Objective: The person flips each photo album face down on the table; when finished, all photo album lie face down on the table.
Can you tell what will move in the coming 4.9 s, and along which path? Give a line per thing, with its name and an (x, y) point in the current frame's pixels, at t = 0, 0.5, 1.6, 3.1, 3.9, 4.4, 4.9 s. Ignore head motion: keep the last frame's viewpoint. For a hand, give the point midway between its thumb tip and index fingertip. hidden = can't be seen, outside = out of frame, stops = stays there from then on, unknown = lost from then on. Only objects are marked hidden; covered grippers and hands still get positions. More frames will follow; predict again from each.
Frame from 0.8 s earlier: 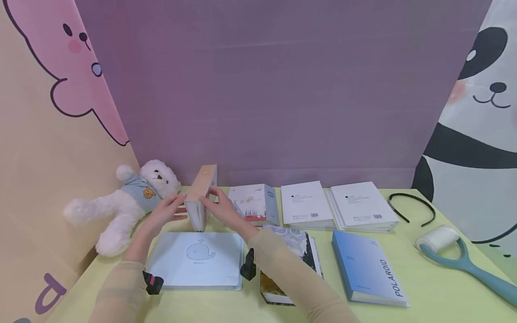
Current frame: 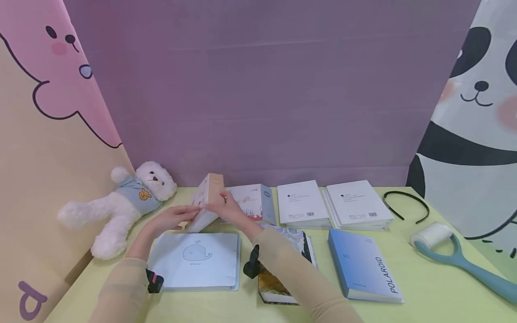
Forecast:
white illustrated photo album with peach spine: (207, 202) (202, 205) (196, 208) (195, 207) stops
left hand: (209, 209) (199, 215) (191, 216) (199, 206) (255, 202) (296, 221) (327, 238)
right hand: (225, 196) (223, 205) (217, 219) (223, 203) (285, 197) (325, 224) (351, 255)

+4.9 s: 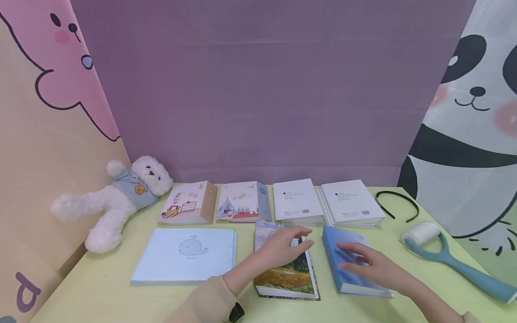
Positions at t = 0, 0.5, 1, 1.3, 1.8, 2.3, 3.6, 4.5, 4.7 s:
blue gradient Polaroid photo album: (355, 259) (355, 259) (354, 259) (354, 258) (356, 250) (351, 245) (362, 244) (366, 249) (364, 250)
left hand: (321, 234) (342, 250) (344, 254) (343, 254) (343, 250) (343, 242) (361, 250) (359, 271) (355, 267)
right hand: (344, 250) (356, 269) (354, 269) (357, 271) (361, 256) (361, 248) (381, 235) (391, 243) (394, 245)

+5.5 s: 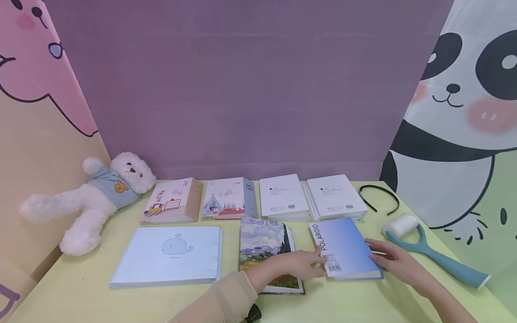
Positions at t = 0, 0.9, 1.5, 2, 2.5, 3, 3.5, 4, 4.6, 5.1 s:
wheat field painting photo album: (269, 254) (269, 254) (269, 254) (269, 254) (269, 254) (270, 255) (268, 255) (267, 251) (255, 251) (251, 246)
left hand: (336, 262) (334, 260) (326, 245) (293, 224) (261, 223) (253, 234) (253, 244) (255, 233) (249, 223) (244, 220)
right hand: (371, 246) (369, 245) (365, 238) (323, 225) (290, 230) (278, 241) (277, 242) (275, 239) (264, 237) (261, 227)

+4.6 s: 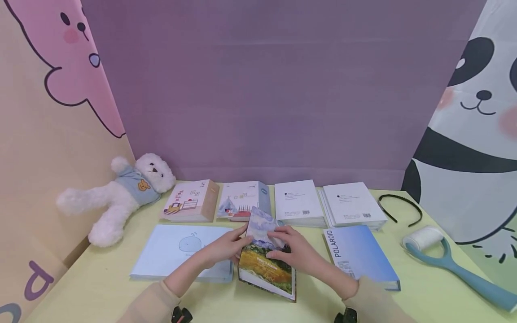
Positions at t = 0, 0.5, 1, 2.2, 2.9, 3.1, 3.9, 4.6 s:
wheat field painting photo album: (267, 253) (263, 248) (262, 243) (286, 254) (285, 257) (281, 260) (281, 257) (281, 255)
left hand: (262, 225) (257, 222) (263, 219) (284, 246) (272, 250) (273, 251) (274, 247) (253, 229)
right hand: (277, 240) (274, 230) (278, 221) (306, 231) (309, 240) (309, 246) (308, 242) (288, 228)

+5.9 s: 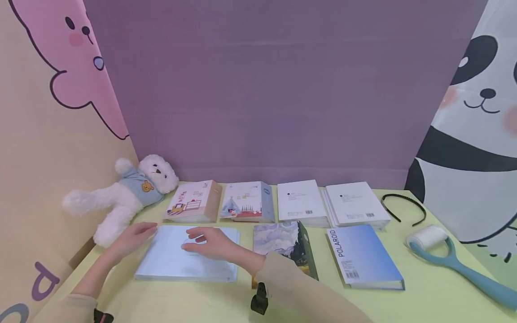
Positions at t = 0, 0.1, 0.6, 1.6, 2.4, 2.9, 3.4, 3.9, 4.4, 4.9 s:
pale blue whale photo album: (188, 253) (188, 253) (189, 252) (189, 250) (195, 249) (206, 239) (221, 231) (224, 228) (208, 226) (204, 238)
left hand: (172, 225) (169, 228) (168, 235) (172, 226) (171, 204) (189, 199) (211, 205) (221, 214) (214, 214) (214, 232)
right hand: (197, 236) (194, 239) (189, 246) (184, 241) (188, 212) (205, 193) (222, 187) (231, 187) (235, 190) (237, 204)

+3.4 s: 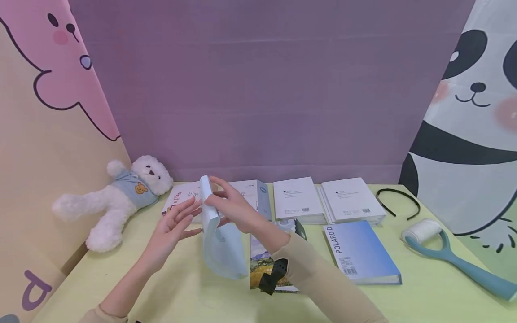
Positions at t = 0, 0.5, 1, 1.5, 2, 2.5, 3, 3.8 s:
pale blue whale photo album: (218, 232) (221, 229) (204, 227) (201, 240) (197, 248) (193, 250) (191, 251) hidden
left hand: (208, 206) (218, 215) (211, 214) (210, 233) (205, 242) (201, 250) (201, 253) unknown
right hand: (218, 187) (227, 187) (231, 190) (234, 204) (242, 223) (240, 242) (241, 249) unknown

